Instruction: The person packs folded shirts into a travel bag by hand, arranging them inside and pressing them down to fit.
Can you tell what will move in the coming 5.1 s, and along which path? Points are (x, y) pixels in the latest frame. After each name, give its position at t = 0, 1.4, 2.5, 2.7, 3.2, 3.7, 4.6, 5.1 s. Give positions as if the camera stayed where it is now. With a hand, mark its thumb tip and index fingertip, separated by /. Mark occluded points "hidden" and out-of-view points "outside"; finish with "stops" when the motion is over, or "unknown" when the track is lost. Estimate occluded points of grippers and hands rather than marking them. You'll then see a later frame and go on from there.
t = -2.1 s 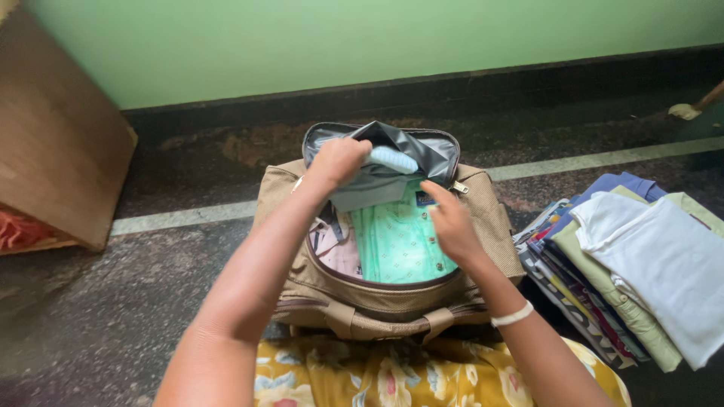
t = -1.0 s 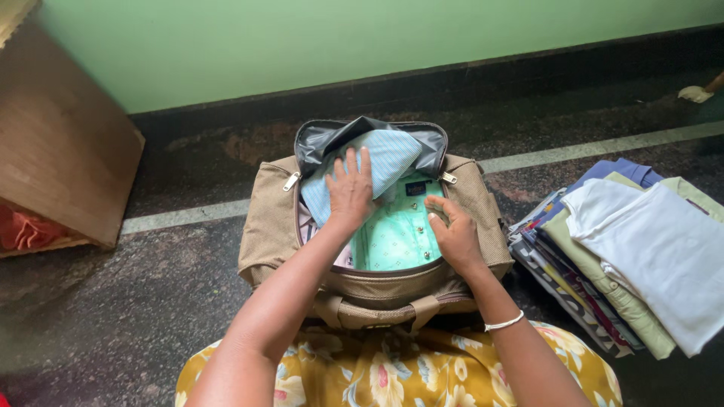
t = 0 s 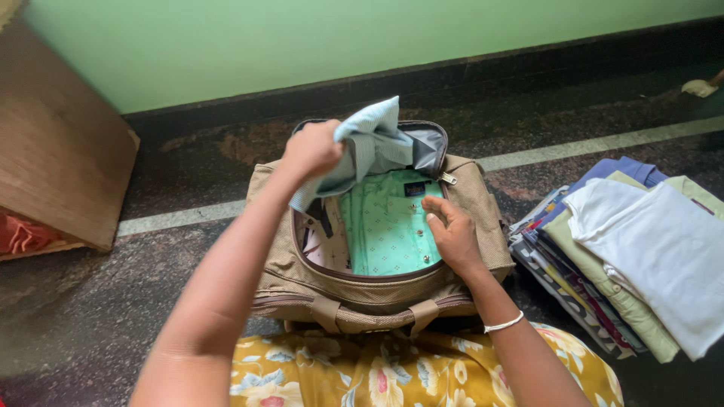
light blue striped shirt: (360, 147) (410, 199) (400, 194) (399, 193) (449, 182) (438, 181) (393, 202) (401, 204)
left hand: (337, 137)/(337, 129) (348, 202)/(359, 203) (361, 208)/(371, 196) (359, 203)/(370, 199) (355, 205)/(365, 194) (347, 201)/(357, 187) (347, 198)/(358, 196) (347, 204)/(355, 199)
right hand: (430, 215)/(425, 199) (382, 271)/(379, 207) (424, 212)/(430, 186) (381, 234)/(358, 209) (526, 165)/(504, 151) (516, 186)/(498, 171) (406, 220)/(409, 175) (440, 196)/(442, 188)

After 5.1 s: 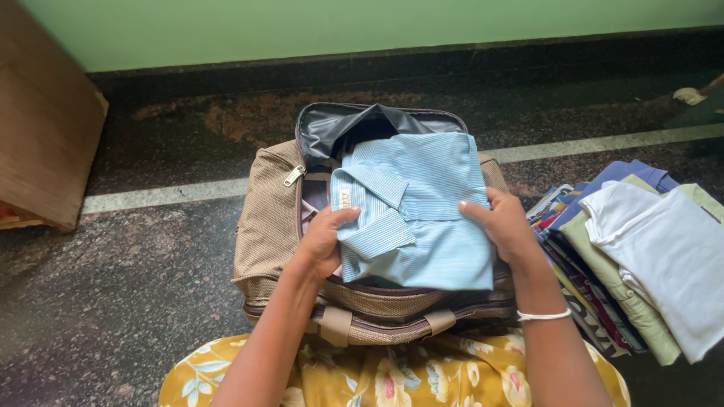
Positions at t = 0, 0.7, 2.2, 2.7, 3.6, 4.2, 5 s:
light blue striped shirt: (414, 210) (418, 213) (469, 179) (516, 154) (383, 131) (387, 147) (402, 153)
left hand: (358, 208)/(365, 201) (356, 203)/(366, 180) (427, 285)/(430, 247) (377, 227)/(373, 205) (328, 141)/(326, 111) (328, 133)/(336, 126) (379, 122)/(376, 120)
right hand: (459, 206)/(459, 195) (478, 208)/(471, 182) (486, 191)/(482, 176) (519, 174)/(542, 145) (365, 156)/(357, 133) (356, 171)/(347, 155) (345, 174)/(348, 173)

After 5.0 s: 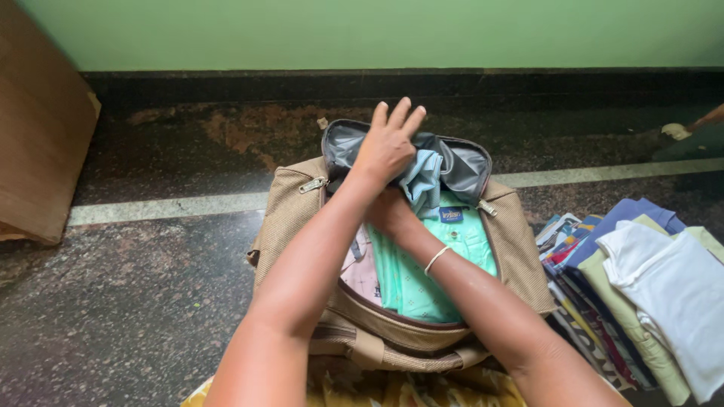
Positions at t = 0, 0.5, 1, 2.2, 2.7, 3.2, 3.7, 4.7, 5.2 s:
light blue striped shirt: (422, 179) (426, 174) (384, 176) (379, 176) (420, 171) (381, 177) (383, 176) stops
left hand: (405, 147)/(402, 145) (400, 137)/(396, 138) (363, 261)/(364, 236) (331, 241)/(337, 210) stops
right hand: (360, 197)/(363, 195) (369, 176)/(363, 165) (387, 201)/(413, 155) (390, 188)/(408, 167) (374, 186)/(374, 178) (400, 197)/(394, 158) (419, 184)/(396, 156) (400, 192)/(426, 175) (398, 149)/(405, 145)

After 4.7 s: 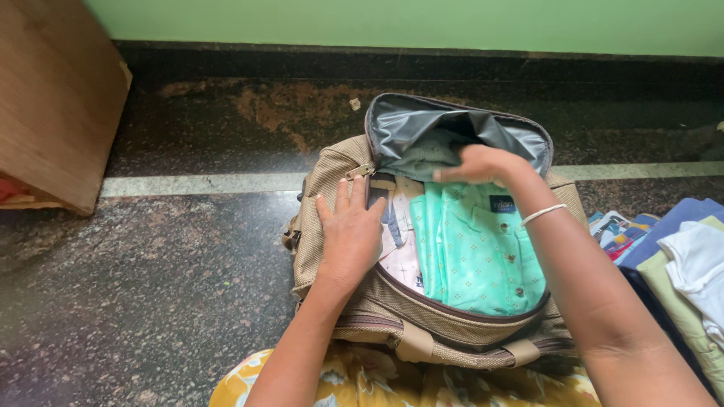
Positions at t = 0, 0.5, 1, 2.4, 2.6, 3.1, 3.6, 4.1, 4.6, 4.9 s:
white folded shorts: (696, 269) (696, 269) (696, 269) (696, 269) (696, 269) (696, 269) outside outside outside outside
left hand: (371, 223)/(379, 203) (371, 223)/(380, 201) (375, 219)/(375, 202) (378, 228)/(376, 208) (374, 231)/(371, 206) (396, 241)/(394, 213) (697, 347)/(712, 332) outside outside outside
right hand: (439, 180)/(465, 163) (437, 135)/(443, 131) (433, 147)/(449, 144) (392, 236)/(395, 171) (421, 246)/(416, 190) outside outside outside outside outside

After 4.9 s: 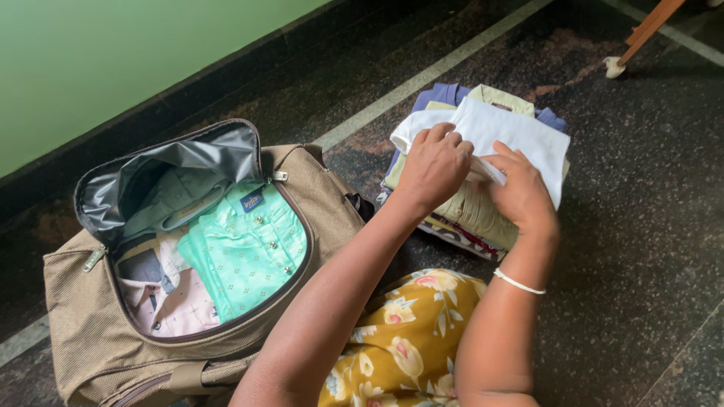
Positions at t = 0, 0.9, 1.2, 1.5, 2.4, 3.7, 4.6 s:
white folded shorts: (492, 141) (264, 199) outside (96, 203) (256, 235) (235, 263) (222, 250)
left hand: (465, 158)/(461, 156) (160, 273)/(187, 259) (142, 282)/(173, 267) (148, 295)/(166, 268) (171, 272)/(192, 235) (152, 273)/(193, 256) (167, 345)/(199, 285)
right hand: (477, 185)/(478, 153) (263, 185)/(267, 170) outside outside (273, 202)/(273, 194) (242, 240)/(246, 219) (243, 241)/(245, 235)

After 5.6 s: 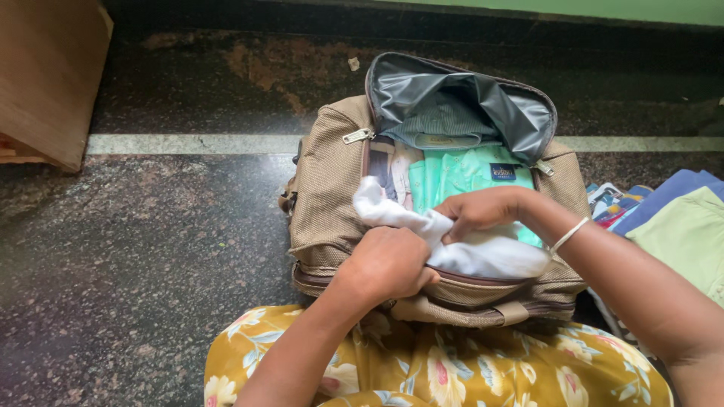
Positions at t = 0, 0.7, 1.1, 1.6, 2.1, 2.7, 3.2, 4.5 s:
white folded shorts: (452, 237) (459, 260) (471, 250) (471, 249) (486, 235) (455, 245) (448, 221) (451, 226)
left hand: (434, 282)/(407, 270) (440, 288)/(416, 276) (441, 287)/(413, 274) (439, 292)/(418, 277) (436, 294)/(414, 278) (437, 287)/(418, 276) (437, 286)/(419, 274) (436, 290)/(418, 281)
right hand: (444, 245)/(422, 246) (437, 264)/(419, 242) (500, 271)/(512, 242) (507, 276)/(511, 244) (431, 270)/(423, 258) (460, 267)/(440, 244) (463, 242)/(448, 194) (478, 271)/(475, 274)

